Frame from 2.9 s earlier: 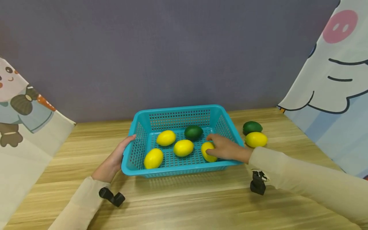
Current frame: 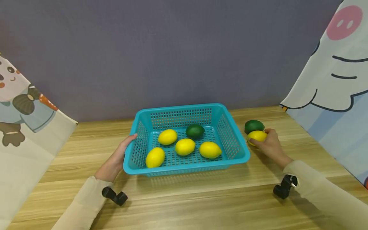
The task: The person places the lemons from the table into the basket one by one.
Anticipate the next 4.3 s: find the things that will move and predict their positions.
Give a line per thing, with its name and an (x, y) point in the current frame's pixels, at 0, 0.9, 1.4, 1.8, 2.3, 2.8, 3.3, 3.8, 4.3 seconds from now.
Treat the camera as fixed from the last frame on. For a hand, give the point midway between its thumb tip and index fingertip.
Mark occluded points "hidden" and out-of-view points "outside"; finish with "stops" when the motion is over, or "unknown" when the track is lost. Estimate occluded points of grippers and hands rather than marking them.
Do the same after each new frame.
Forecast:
yellow lemon: (258, 138) (260, 139) (263, 134) (259, 131) (247, 127) (229, 128) (216, 137) (204, 146) (195, 152)
right hand: (261, 136) (264, 136) (268, 131) (263, 127) (250, 123) (232, 125) (216, 136) (202, 146) (193, 154)

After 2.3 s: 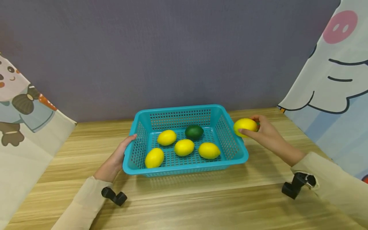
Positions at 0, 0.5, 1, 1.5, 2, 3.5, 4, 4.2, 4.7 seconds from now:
yellow lemon: (246, 128) (228, 129) (216, 138) (203, 146) (195, 152) (193, 157) stops
right hand: (249, 123) (230, 126) (215, 136) (202, 147) (193, 154) (192, 158) (193, 157) (195, 157) (205, 144)

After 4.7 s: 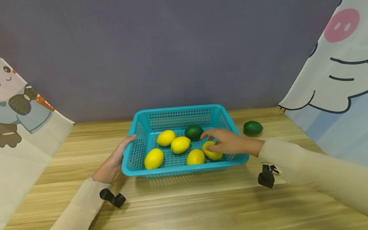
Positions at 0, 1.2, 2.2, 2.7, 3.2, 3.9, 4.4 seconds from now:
dark green lemon: (253, 128) (253, 128) (252, 128) (252, 128) (252, 128) (249, 122) (247, 115)
right hand: (205, 144) (247, 115) (254, 122) (252, 124) (252, 123) (248, 118) (246, 112)

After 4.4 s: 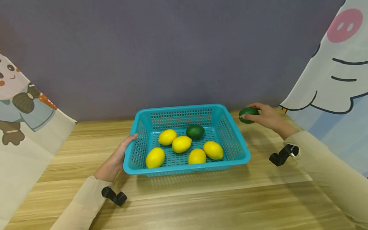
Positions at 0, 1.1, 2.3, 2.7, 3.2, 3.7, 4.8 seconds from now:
dark green lemon: (249, 115) (218, 112) (209, 127) (209, 132) (209, 134) (209, 134) (212, 135)
right hand: (248, 112) (216, 110) (205, 126) (206, 131) (205, 135) (205, 134) (206, 123)

